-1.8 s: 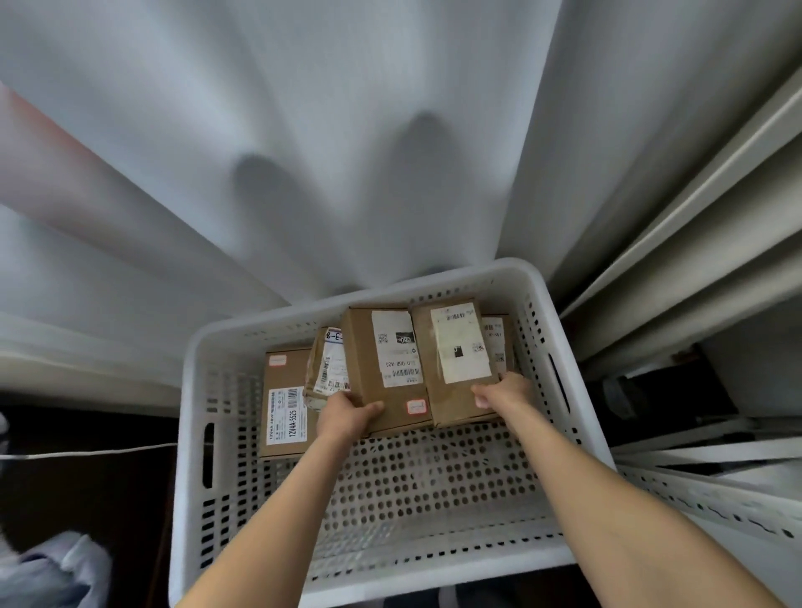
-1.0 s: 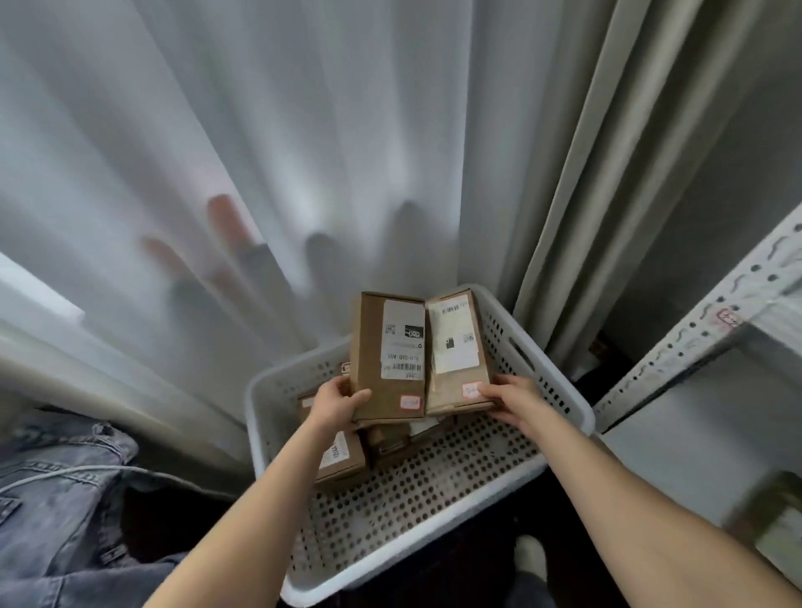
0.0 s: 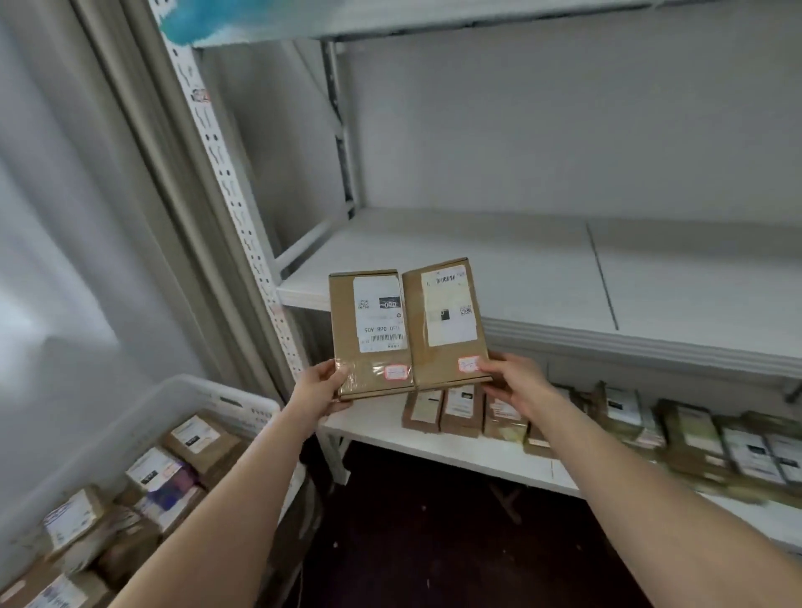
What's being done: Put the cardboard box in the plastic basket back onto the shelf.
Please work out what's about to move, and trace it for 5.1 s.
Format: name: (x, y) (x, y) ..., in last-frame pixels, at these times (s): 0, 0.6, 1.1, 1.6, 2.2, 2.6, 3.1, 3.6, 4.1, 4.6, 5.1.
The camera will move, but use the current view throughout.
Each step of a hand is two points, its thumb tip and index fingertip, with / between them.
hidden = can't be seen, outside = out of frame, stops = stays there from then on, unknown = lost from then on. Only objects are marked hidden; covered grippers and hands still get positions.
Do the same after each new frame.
flat cardboard box with white label: (371, 332) (617, 264) (725, 252) outside outside outside outside outside hidden hidden hidden
flat cardboard box with yellowish label: (446, 323) (762, 267) outside outside outside outside outside outside hidden hidden hidden
left hand: (347, 371)/(343, 366) (593, 283)/(579, 282) (704, 257)/(689, 264) (800, 268)/(782, 278) outside outside outside (703, 323)/(673, 294) (472, 412)/(443, 385) (305, 471)/(274, 451) (177, 461)/(149, 444)
right hand: (476, 366)/(478, 358) (764, 317)/(766, 314) outside outside outside outside outside (736, 308)/(719, 280) (496, 387)/(480, 359) (327, 438)/(315, 412) (200, 423)/(193, 406)

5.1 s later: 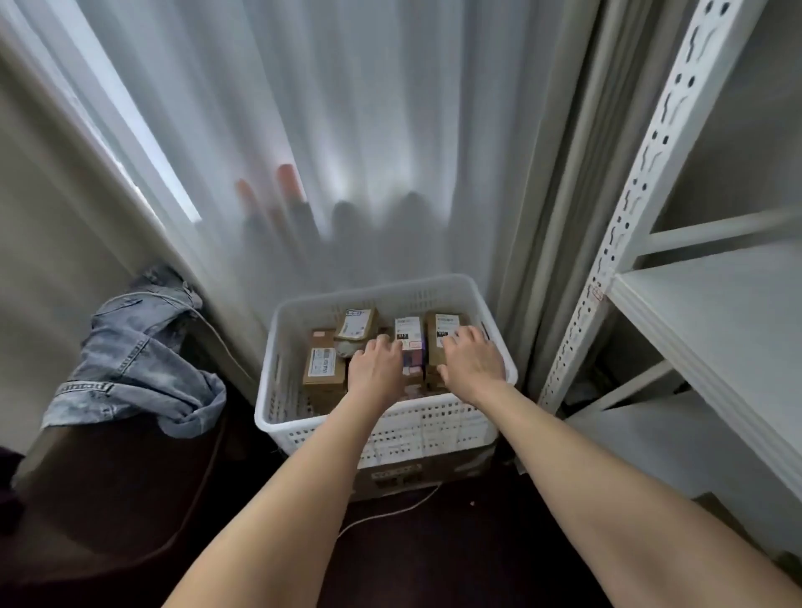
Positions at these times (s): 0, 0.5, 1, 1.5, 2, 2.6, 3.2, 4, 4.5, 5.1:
taped cardboard box with blue-bordered sticker: (357, 326) (357, 326) (357, 326) (364, 330) (362, 333) (359, 296) (371, 256) (509, 313) outside hidden
small blue box with white label: (409, 338) (409, 338) (409, 338) (403, 343) (399, 346) (401, 311) (431, 274) (597, 375) outside hidden
left hand: (402, 376)/(398, 343) (356, 325)/(349, 311) (358, 329)/(332, 320) (365, 334)/(342, 337) (361, 336)/(342, 337) (356, 298)/(348, 303) (354, 267)/(353, 262) (469, 323)/(471, 310) outside unknown
right hand: (437, 362)/(445, 339) (379, 322)/(388, 309) (394, 337)/(411, 323) (400, 346)/(417, 335) (395, 344)/(410, 343) (398, 309)/(403, 314) (420, 285)/(436, 278) (561, 408)/(586, 404) unknown

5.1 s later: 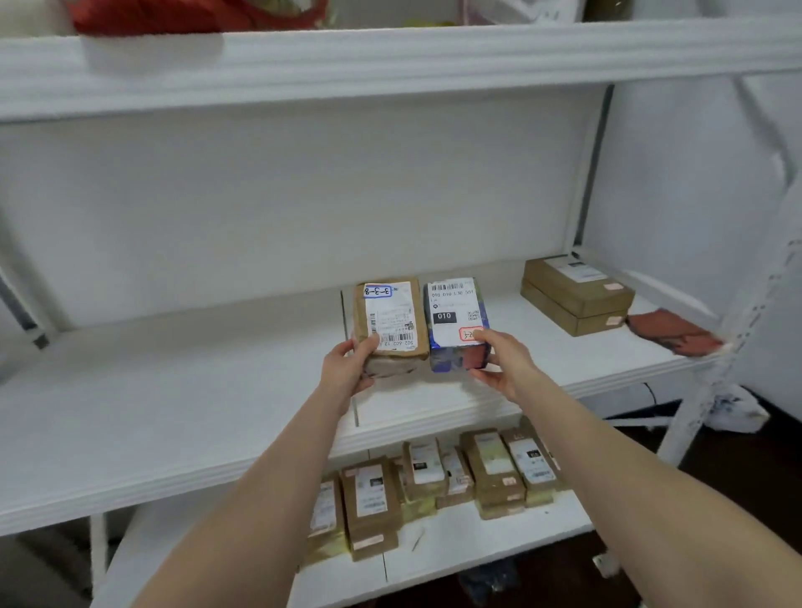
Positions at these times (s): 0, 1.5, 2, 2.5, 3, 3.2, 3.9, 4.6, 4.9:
taped cardboard box with blue-bordered sticker: (391, 322) (478, 313) (478, 309) (478, 309) hidden hidden hidden hidden hidden
small blue box with white label: (456, 322) (501, 311) (504, 319) (504, 319) hidden hidden hidden hidden hidden
left hand: (377, 336)/(363, 341) (487, 305)/(466, 304) (440, 337)/(414, 313) (293, 462)/(253, 432) outside outside outside unknown
right hand: (471, 334)/(475, 335) (526, 318)/(520, 298) (466, 332)/(463, 303) (319, 435)/(307, 395) outside outside outside outside outside

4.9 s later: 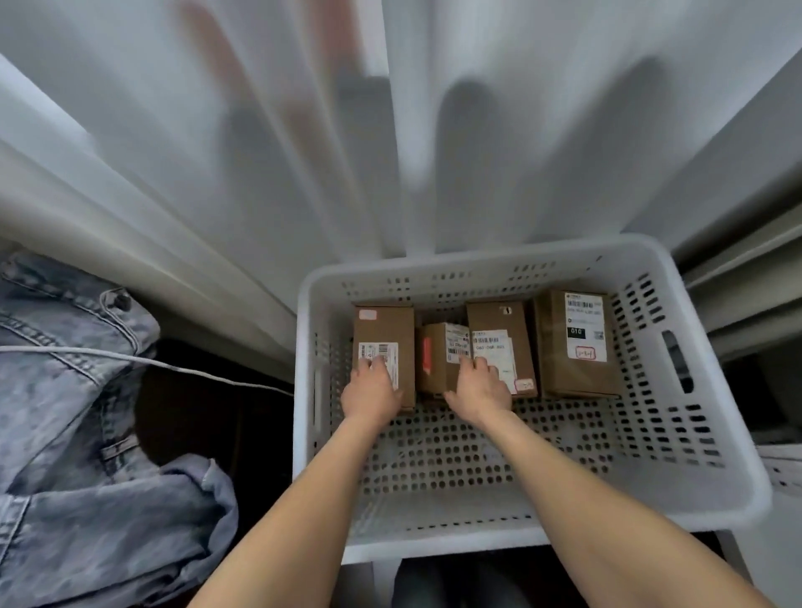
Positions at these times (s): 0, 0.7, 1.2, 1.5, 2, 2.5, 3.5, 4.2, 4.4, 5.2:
flat cardboard box labelled 12V4A-5525: (383, 353) (383, 353) (374, 349) (373, 357) (407, 323) (465, 319) hidden hidden hidden hidden
small cardboard box with barcode label: (444, 355) (444, 355) (433, 353) (432, 356) (486, 323) (578, 326) hidden hidden hidden hidden
left hand: (399, 387)/(377, 353) (371, 370)/(343, 360) (375, 367)/(343, 359) (371, 378)/(341, 370) (397, 352)/(378, 342) (446, 358)/(424, 323) unknown
right hand: (447, 387)/(463, 354) (424, 364)/(444, 345) (434, 361)/(456, 360) (437, 371)/(460, 358) (505, 340)/(514, 332) (601, 380)/(620, 349) unknown

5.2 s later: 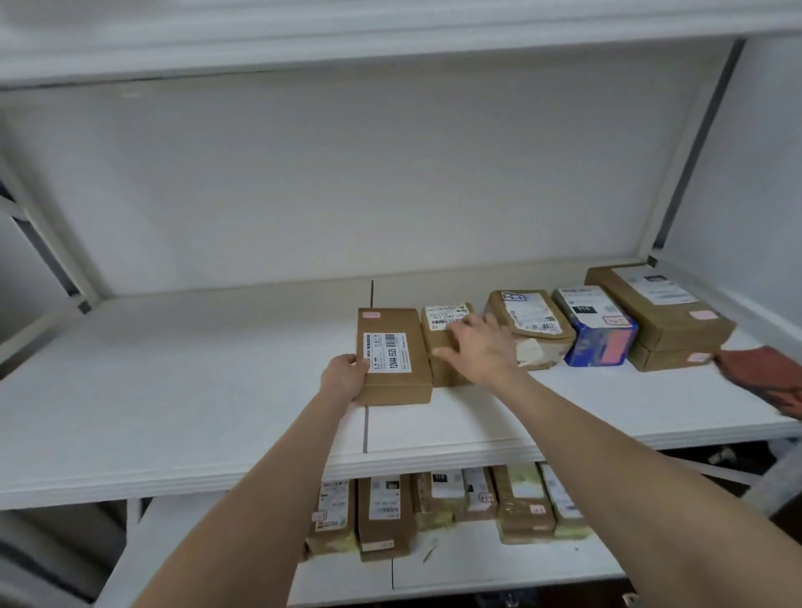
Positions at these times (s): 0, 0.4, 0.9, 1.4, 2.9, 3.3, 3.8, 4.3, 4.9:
flat cardboard box labelled 12V4A-5525: (392, 355) (406, 355) (411, 353) (392, 376) stops
small cardboard box with barcode label: (449, 338) (459, 335) (466, 334) stops
left hand: (364, 360)/(364, 361) (410, 380)/(389, 358) (407, 379)/(372, 350) (291, 447)/(250, 402) outside outside outside outside outside
right hand: (434, 345)/(451, 326) (449, 356)/(442, 324) (438, 358)/(445, 323) (324, 420)/(320, 373) outside outside outside outside outside

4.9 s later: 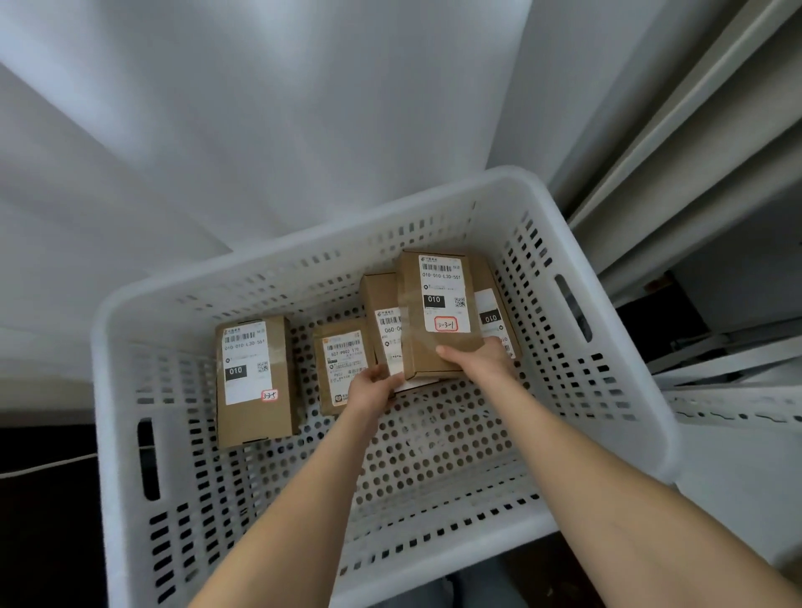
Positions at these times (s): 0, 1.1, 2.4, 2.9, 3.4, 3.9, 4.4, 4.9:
flat cardboard box with overlapping white labels: (387, 328) (299, 285) hidden hidden hidden hidden hidden hidden
cardboard box with 010 label and red-bordered sticker: (439, 313) (527, 316) hidden hidden hidden hidden hidden hidden
left hand: (402, 376)/(382, 371) (241, 382)/(264, 356) unknown
right hand: (437, 347)/(480, 342) (557, 462)/(560, 442) unknown

